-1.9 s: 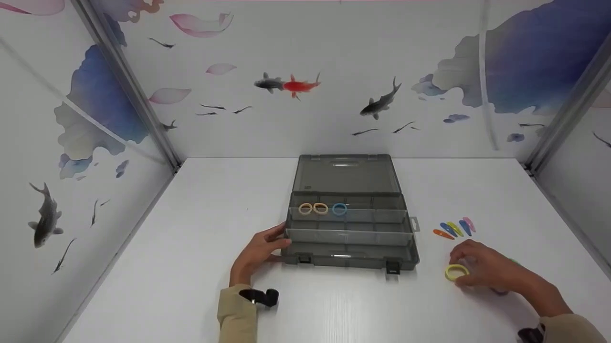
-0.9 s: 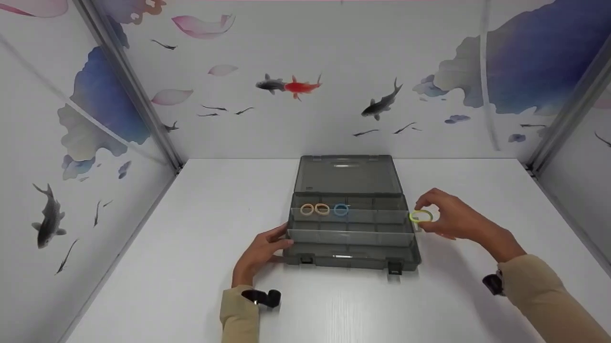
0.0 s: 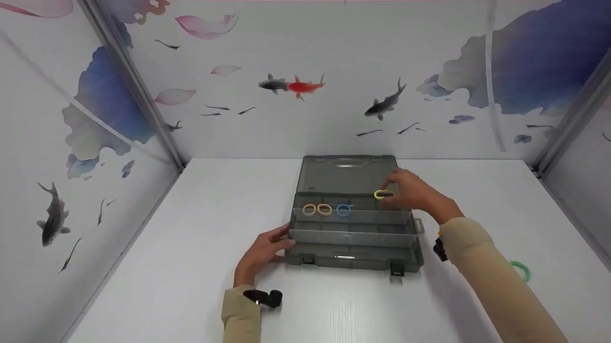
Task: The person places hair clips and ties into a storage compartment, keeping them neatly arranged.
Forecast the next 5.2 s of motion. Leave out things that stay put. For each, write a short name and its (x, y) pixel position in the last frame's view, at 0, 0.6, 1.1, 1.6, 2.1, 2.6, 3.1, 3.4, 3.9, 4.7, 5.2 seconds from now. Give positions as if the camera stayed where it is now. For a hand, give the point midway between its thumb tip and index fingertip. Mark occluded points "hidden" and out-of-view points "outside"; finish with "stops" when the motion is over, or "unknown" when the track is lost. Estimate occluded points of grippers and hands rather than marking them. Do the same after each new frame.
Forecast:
yellow hair tie: (384, 194) (365, 193) (363, 202) (358, 207) (359, 210) stops
right hand: (386, 198) (370, 196) (366, 205) (362, 208) (366, 208) (370, 209) (364, 203) (368, 201) (394, 212) (472, 217) (506, 238)

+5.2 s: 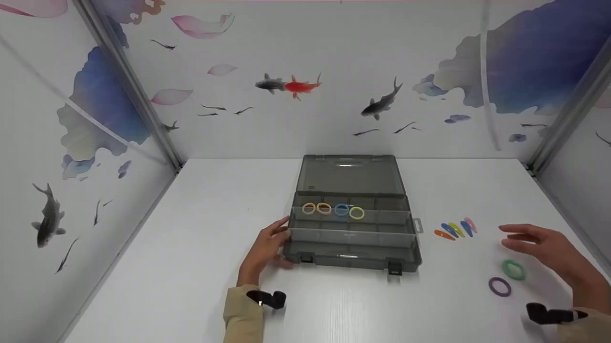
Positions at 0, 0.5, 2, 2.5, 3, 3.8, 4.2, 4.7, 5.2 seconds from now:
green hair tie: (514, 270) (514, 270) (491, 232) (461, 224) (426, 209) (381, 195) (378, 196) (374, 198) (372, 205)
right hand: (501, 236) (509, 262) (489, 233) (462, 224) (428, 211) (383, 197) (381, 199) (380, 201) (379, 206)

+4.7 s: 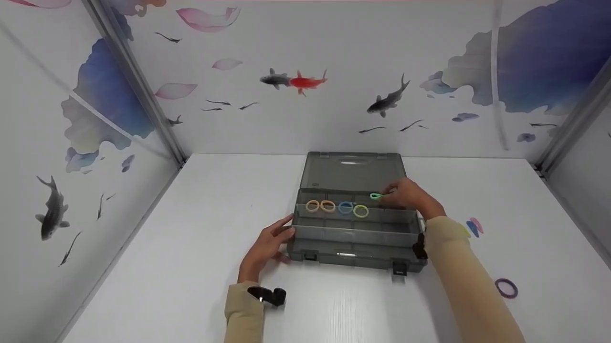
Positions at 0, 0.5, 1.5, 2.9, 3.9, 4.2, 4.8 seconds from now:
green hair tie: (379, 196) (377, 204) (377, 210) stops
right hand: (385, 199) (384, 205) (401, 204) (483, 260) (507, 286) (507, 289) (501, 283)

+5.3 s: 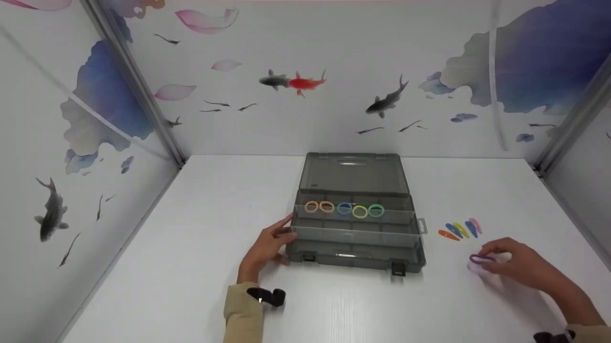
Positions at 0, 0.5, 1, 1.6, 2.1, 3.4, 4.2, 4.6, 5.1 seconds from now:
purple hair tie: (482, 259) (451, 214) (418, 191) (400, 191) (399, 196) (395, 213) stops
right hand: (480, 259) (450, 216) (419, 195) (402, 195) (399, 201) (429, 196) (472, 202) (477, 212) (479, 218)

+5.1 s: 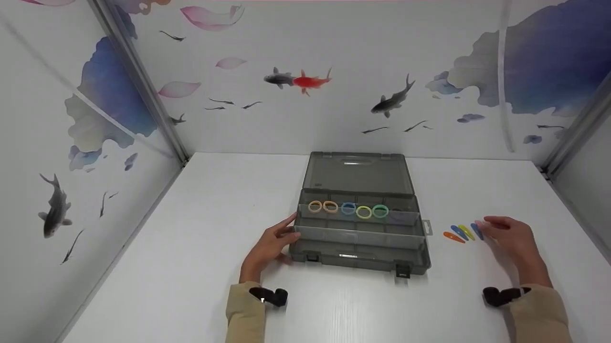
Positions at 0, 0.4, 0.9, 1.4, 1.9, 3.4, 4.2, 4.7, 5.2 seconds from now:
pink hair clip: (481, 227) (481, 227) (480, 226) (479, 225) (476, 224) (413, 185) (358, 189) (328, 194) (309, 207)
right hand: (485, 221) (485, 223) (485, 224) (483, 225) (483, 226) (418, 188) (362, 192) (334, 198) (314, 210)

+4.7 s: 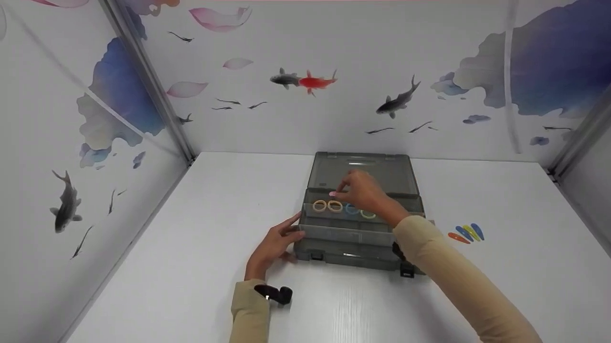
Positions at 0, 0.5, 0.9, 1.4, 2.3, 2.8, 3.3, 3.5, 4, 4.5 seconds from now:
pink hair clip: (333, 193) (313, 206) (309, 214) (309, 221) hidden hidden hidden hidden hidden hidden
right hand: (339, 197) (319, 209) (315, 216) (316, 224) (323, 212) (360, 218) (392, 214) (406, 209) (454, 205) (480, 218)

